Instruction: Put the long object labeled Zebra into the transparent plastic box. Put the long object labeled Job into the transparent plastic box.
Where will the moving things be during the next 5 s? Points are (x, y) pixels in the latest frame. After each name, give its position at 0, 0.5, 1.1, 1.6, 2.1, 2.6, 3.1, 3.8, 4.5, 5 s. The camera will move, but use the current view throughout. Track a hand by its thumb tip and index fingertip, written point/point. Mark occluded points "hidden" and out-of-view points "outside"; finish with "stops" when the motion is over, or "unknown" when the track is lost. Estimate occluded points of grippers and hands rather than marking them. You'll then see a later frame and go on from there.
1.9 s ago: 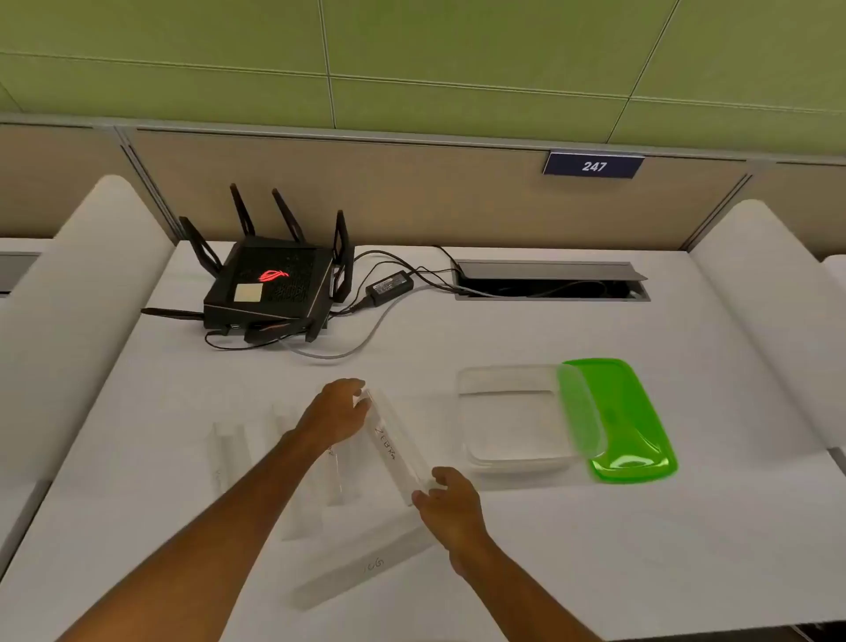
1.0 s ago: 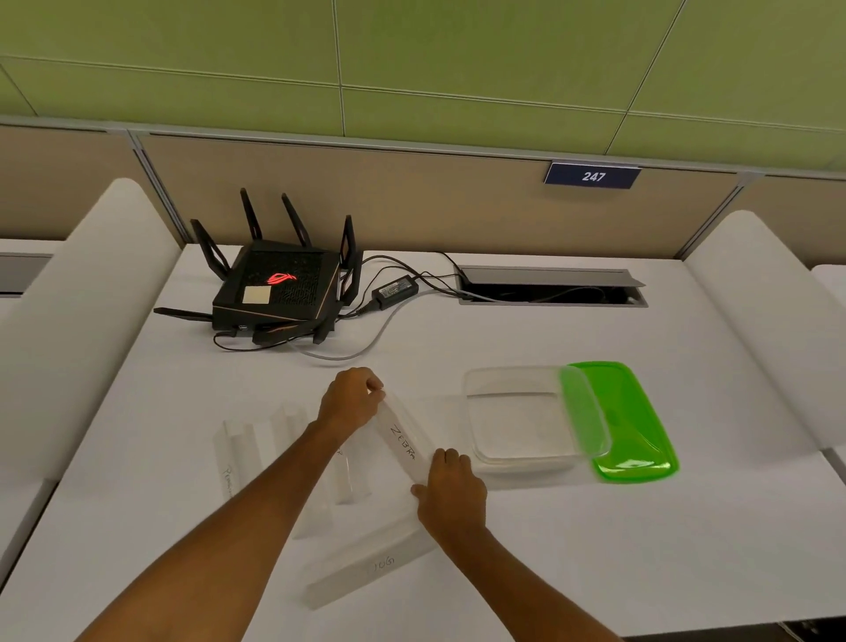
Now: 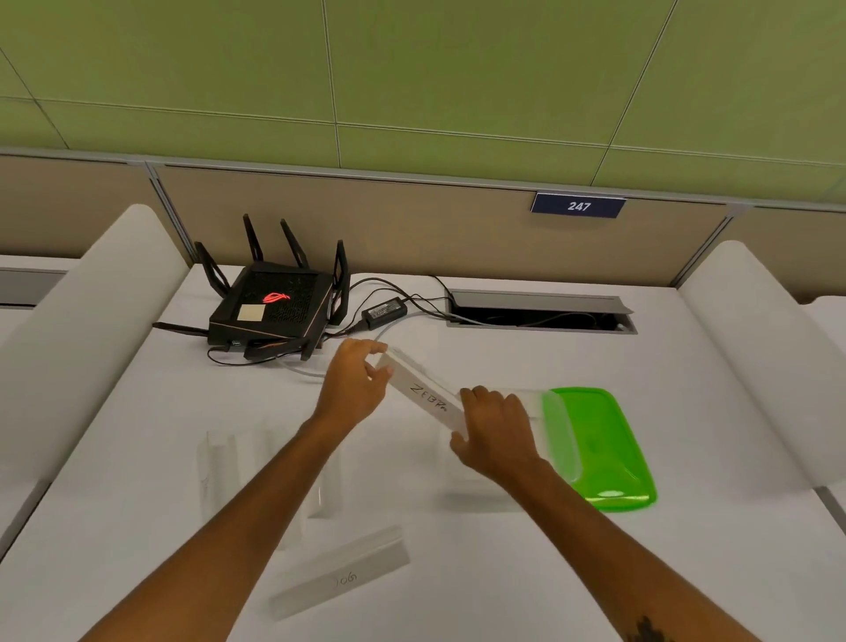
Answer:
long clear strip labeled Zebra: (430, 394) (498, 413) (494, 431) stops
long clear strip labeled Job: (338, 574) (338, 574) (338, 574) (338, 574) (338, 574) (338, 574) (329, 585) (332, 580) (365, 485) (477, 414)
left hand: (385, 365)/(381, 348) (455, 419)/(454, 389) (474, 444)/(465, 424) (477, 442)/(482, 436) (472, 422)/(454, 403) (329, 494)/(332, 479) (279, 593)/(265, 592) (291, 586)/(280, 584) (317, 497)/(315, 481) (452, 425)/(447, 406)
right hand: (456, 437)/(466, 410) (548, 437)/(544, 414) (544, 437)/(532, 419) (535, 434)/(520, 413) (508, 433)/(502, 391) (398, 500)/(389, 468) (388, 571)/(373, 536) (387, 572)/(375, 537) (420, 499)/(422, 475) (527, 436)/(526, 408)

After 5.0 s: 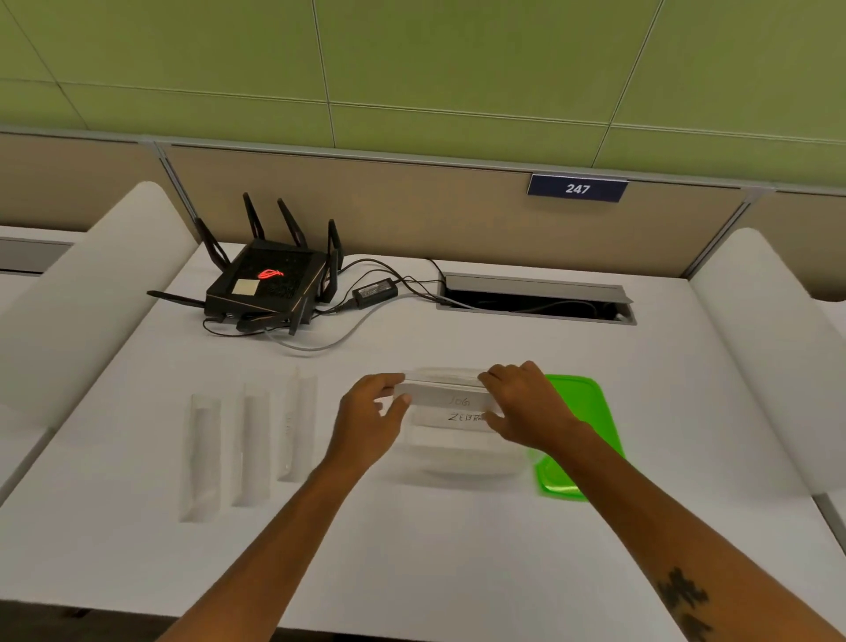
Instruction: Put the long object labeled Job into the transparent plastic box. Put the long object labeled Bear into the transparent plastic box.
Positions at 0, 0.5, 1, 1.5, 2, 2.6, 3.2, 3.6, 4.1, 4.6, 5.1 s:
long clear strip labeled Job: (447, 393) (471, 407) (469, 410) (467, 408) (458, 407) stops
long clear strip labeled Bear: (297, 426) (297, 426) (297, 426) (297, 426) (297, 426) (297, 426) (290, 419) (299, 419) (306, 415) (313, 370) (442, 372)
left hand: (404, 397)/(402, 379) (433, 401)/(432, 384) (446, 408)/(439, 396) (451, 402)/(439, 386) (365, 375)/(363, 369) (280, 367)/(276, 360) (299, 360)/(295, 368) (305, 364)/(293, 375) (309, 363)/(297, 374) (300, 316)/(289, 331) (402, 351)/(399, 349)
right hand: (487, 415)/(489, 388) (504, 419)/(509, 397) (501, 417)/(501, 399) (496, 419)/(496, 396) (449, 384)/(452, 366) (289, 457)/(319, 434) (280, 454)/(305, 440) (297, 459)/(316, 434) (302, 451)/(329, 424) (324, 414)/(344, 372) (469, 407)/(467, 377)

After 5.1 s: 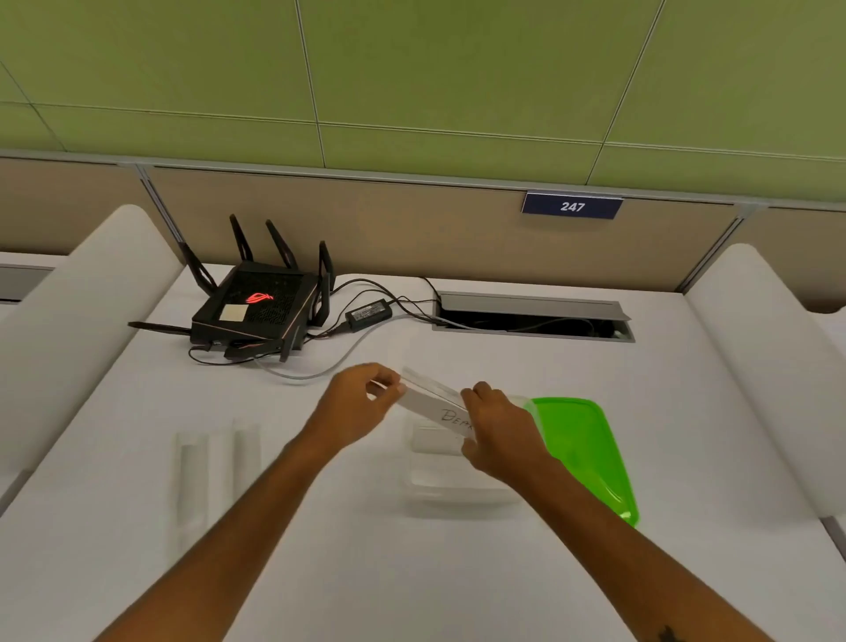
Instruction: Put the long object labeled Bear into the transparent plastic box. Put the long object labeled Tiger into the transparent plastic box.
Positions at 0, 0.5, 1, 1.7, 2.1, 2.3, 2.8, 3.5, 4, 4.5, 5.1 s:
long clear strip labeled Bear: (443, 408) (474, 454) (475, 469) (475, 475) (474, 480) stops
long clear strip labeled Tiger: (246, 463) (246, 463) (246, 463) (246, 463) (246, 463) (246, 463) (246, 463) (246, 463) (235, 484) (239, 491) (272, 453)
left hand: (401, 387)/(397, 384) (446, 449)/(420, 431) (445, 461)/(434, 459) (437, 475)/(439, 477) (437, 474)/(434, 471) (438, 470)/(431, 470) (327, 424)/(321, 442) (233, 414)/(231, 412) (243, 409)/(235, 426) (249, 417)/(234, 434) (268, 397)/(256, 421)
right hand: (472, 442)/(468, 409) (503, 472)/(488, 439) (492, 475)/(488, 452) (498, 471)/(500, 461) (501, 479)/(498, 463) (501, 485)/(491, 457) (428, 438)/(431, 425) (237, 536)/(262, 495) (246, 530)/(270, 495) (244, 506)/(283, 478) (279, 492)/(309, 453)

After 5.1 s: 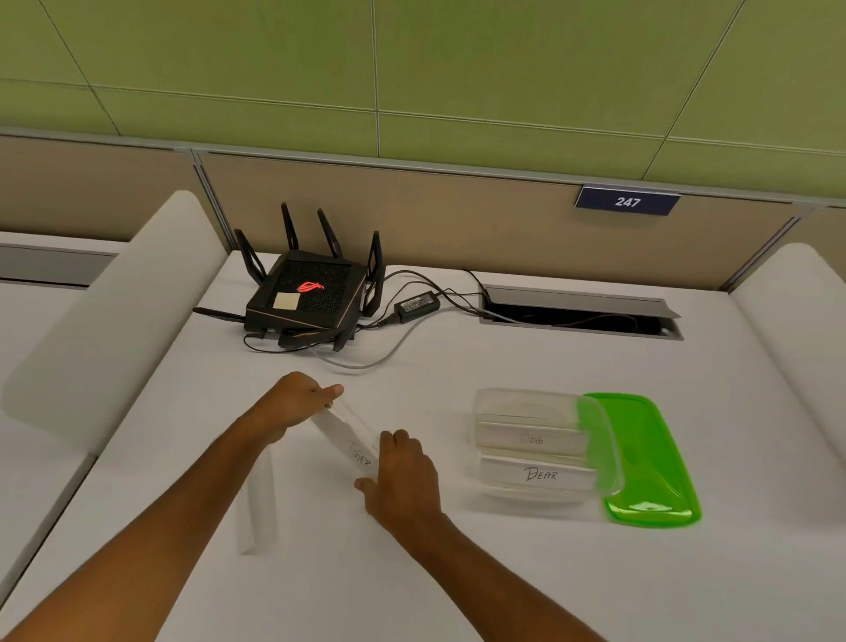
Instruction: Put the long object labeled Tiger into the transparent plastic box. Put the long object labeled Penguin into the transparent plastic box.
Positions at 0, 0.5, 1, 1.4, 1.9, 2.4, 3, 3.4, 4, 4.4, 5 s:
long clear strip labeled Tiger: (350, 441) (453, 406) (537, 446) (534, 462) (538, 468) (537, 471) (539, 476) stops
long clear strip labeled Penguin: (256, 492) (256, 492) (256, 492) (256, 492) (256, 492) (256, 492) (256, 492) (256, 492) (256, 492) (256, 492) (244, 479)
left hand: (340, 385)/(328, 409) (432, 359)/(427, 383) (513, 439)/(501, 420) (513, 454)/(493, 437) (505, 463)/(509, 463) (506, 466)/(508, 469) (504, 469)/(506, 474) (477, 420)/(463, 416) (268, 426)/(257, 409) (248, 421)/(252, 414) (250, 418)/(260, 405)
right hand: (356, 479)/(382, 442) (473, 440)/(485, 409) (558, 468)/(556, 434) (553, 481)/(547, 440) (546, 476)/(546, 449) (548, 481)/(543, 450) (552, 488)/(547, 454) (516, 421)/(525, 407) (309, 515)/(329, 469) (249, 549)/(284, 498) (236, 531)/(273, 489)

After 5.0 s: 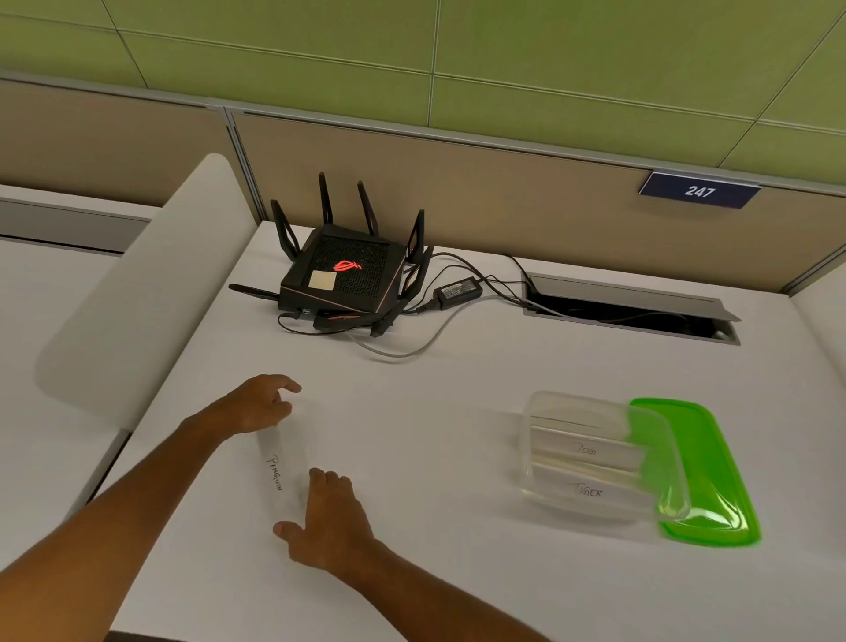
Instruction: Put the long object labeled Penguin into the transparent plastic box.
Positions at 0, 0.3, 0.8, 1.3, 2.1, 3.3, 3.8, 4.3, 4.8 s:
long clear strip labeled Penguin: (283, 470) (291, 466) (384, 415) (526, 405) (587, 471) (597, 489) stops
green plastic lid: (693, 470) (693, 470) (693, 470) (693, 470) (693, 470) (693, 470) (691, 470) (705, 459) (794, 405)
left hand: (288, 405)/(297, 391) (302, 398)/(313, 385) (371, 365)/(384, 349) (500, 356)/(499, 355) (576, 460)/(556, 436) (580, 466)/(556, 453) (597, 487)/(584, 469) (601, 495)/(589, 478) (632, 448)/(627, 409)
right hand: (277, 526)/(313, 482) (284, 518)/(320, 471) (389, 458)/(414, 420) (553, 444)/(560, 413) (620, 494)/(609, 456) (662, 445)/(666, 430) (691, 551)/(695, 530) (724, 533)/(719, 527) outside

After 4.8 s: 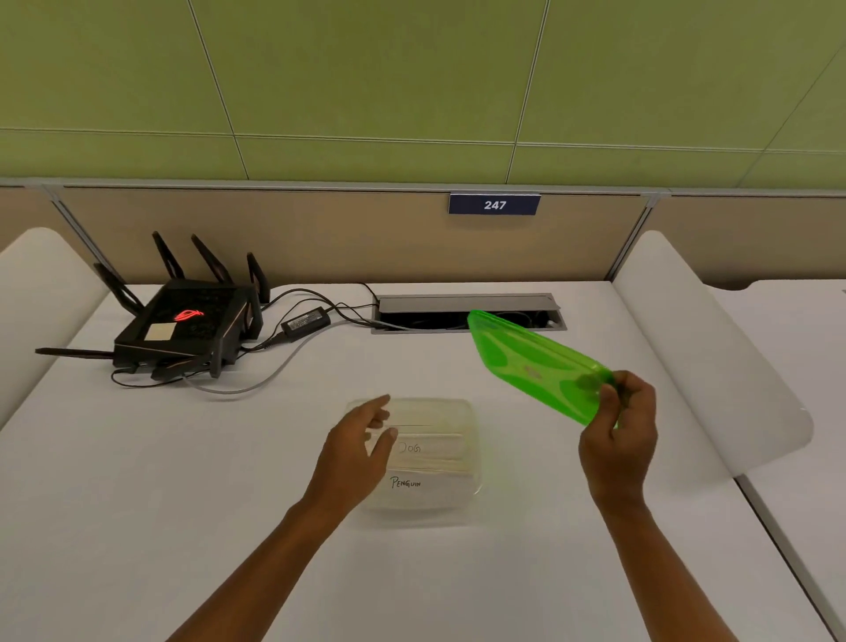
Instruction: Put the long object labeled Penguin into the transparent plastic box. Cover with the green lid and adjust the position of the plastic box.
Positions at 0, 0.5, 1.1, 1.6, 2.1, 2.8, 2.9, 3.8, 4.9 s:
green plastic lid: (546, 369) (429, 413) (419, 443) (418, 445) (416, 445) (415, 447) (414, 446) (413, 445) (421, 408)
transparent plastic box: (412, 457) (412, 457) (412, 457) (412, 457) (412, 457) (410, 457) (409, 455) (408, 458) (416, 418)
left hand: (392, 432)/(389, 398) (351, 396)/(351, 371) (344, 431)/(342, 430) (345, 431)/(344, 421) (348, 399)/(356, 417) (351, 400)/(353, 408) (351, 398)/(354, 408) (343, 475)/(345, 466) (353, 434)/(355, 428)
right hand: (610, 392)/(606, 380) (507, 381)/(501, 378) (468, 411)/(471, 411) (467, 412)/(469, 413) (466, 401)/(465, 404) (464, 401)/(468, 416) (462, 401)/(470, 409) (469, 482)/(475, 488) (474, 437)/(482, 443)

